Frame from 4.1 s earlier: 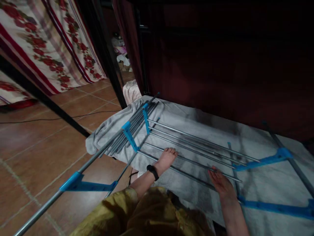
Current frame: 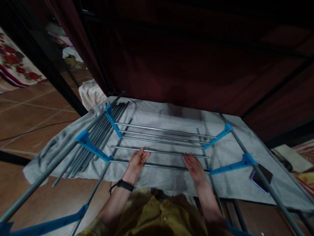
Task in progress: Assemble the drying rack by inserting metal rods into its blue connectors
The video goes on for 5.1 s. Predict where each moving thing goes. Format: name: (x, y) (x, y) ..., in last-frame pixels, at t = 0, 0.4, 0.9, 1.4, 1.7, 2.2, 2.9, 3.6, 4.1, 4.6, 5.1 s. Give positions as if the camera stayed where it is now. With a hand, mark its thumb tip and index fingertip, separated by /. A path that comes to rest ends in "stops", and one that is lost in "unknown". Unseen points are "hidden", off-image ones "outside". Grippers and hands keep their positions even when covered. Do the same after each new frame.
gray metal rod: (163, 152) (160, 151) (159, 151) (159, 152) (160, 152) (167, 154) (169, 155) (168, 155) (170, 156) (169, 155) (167, 155)
left hand: (143, 150)/(141, 151) (144, 152)/(141, 152) (144, 150)/(142, 152) (145, 151)/(145, 150) (146, 152)/(145, 151) (148, 151)/(146, 152) (148, 150)/(145, 153) (155, 156)/(160, 153) (155, 156)/(156, 156) (155, 155)/(157, 154) (154, 155)/(155, 156)

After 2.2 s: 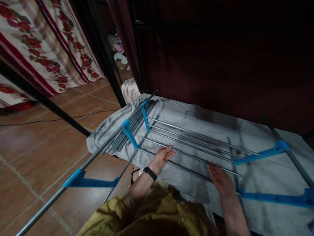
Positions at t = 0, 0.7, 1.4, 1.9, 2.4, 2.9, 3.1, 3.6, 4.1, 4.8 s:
left hand: (172, 148)/(169, 149) (172, 147)/(169, 149) (178, 155)/(183, 153) (177, 155)/(179, 155) stops

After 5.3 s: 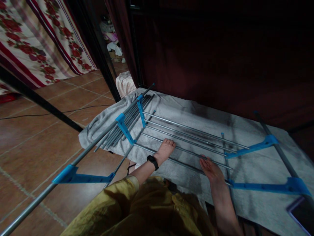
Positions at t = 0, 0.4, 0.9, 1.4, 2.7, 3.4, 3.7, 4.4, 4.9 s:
gray metal rod: (186, 151) (184, 149) (182, 148) (182, 146) (209, 114) (185, 151) (184, 152) (188, 154) (185, 151)
left hand: (172, 147)/(173, 147) (171, 146)/(174, 145) (168, 144)/(172, 144) (175, 149)/(173, 149) (190, 131)/(194, 124) (175, 150)/(180, 148) (177, 151)/(180, 150) (176, 151)/(179, 149) (174, 149)/(178, 147)
right hand: (205, 161)/(208, 159) (206, 158)/(208, 158) (207, 158)/(210, 158) (212, 159)/(213, 160) (203, 165)/(203, 155) (211, 164)/(212, 160) stops

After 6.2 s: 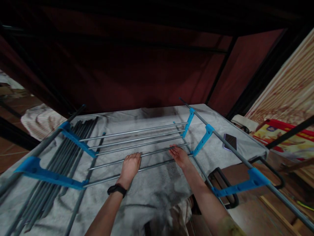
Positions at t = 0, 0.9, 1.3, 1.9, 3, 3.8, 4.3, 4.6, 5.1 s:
gray metal rod: (147, 154) (145, 151) (150, 152) (153, 150) (152, 151) (152, 150) (152, 150) (150, 151) (142, 153)
left hand: (139, 159)/(141, 157) (136, 156)/(140, 153) (135, 157)/(139, 156) (134, 156)/(137, 155) (127, 158)/(125, 157) (128, 156)/(126, 158) (129, 156)/(127, 157) (130, 156)/(128, 156) (130, 156)/(129, 155)

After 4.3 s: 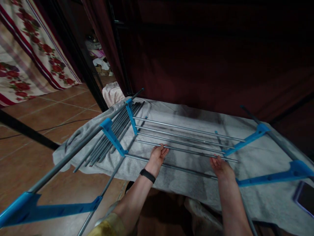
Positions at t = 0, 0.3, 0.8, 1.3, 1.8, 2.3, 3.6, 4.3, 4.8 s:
gray metal rod: (185, 151) (183, 150) (176, 149) (175, 145) (163, 125) (203, 136) (177, 150) (178, 152) (176, 151)
left hand: (163, 146)/(161, 146) (164, 146)/(162, 146) (164, 146)/(164, 145) (172, 142)/(170, 141) (176, 133)/(173, 124) (185, 143)/(195, 131) (180, 155)/(188, 149) (180, 156)/(188, 151) (176, 154)/(182, 151)
right hand: (216, 157)/(219, 157) (215, 157)/(217, 157) (210, 156)/(213, 158) (214, 161)/(218, 160) (201, 155)/(199, 154) (202, 154)/(203, 152) (208, 156)/(209, 155) (209, 158)/(212, 157) (208, 156)/(211, 156)

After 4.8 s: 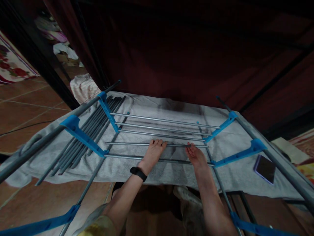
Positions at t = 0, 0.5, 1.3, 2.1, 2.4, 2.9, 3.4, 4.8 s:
left hand: (161, 148)/(167, 144) (155, 146)/(161, 143) (149, 145)/(154, 145) (152, 146)/(157, 145) (153, 146)/(158, 145) (151, 146)/(157, 145) stops
right hand: (191, 145)/(193, 145) (191, 144)/(194, 145) (191, 146)/(193, 146) (191, 147)/(193, 147) (190, 148)/(193, 147) (190, 148)/(192, 147) (186, 149)/(183, 147) (190, 150)/(185, 149)

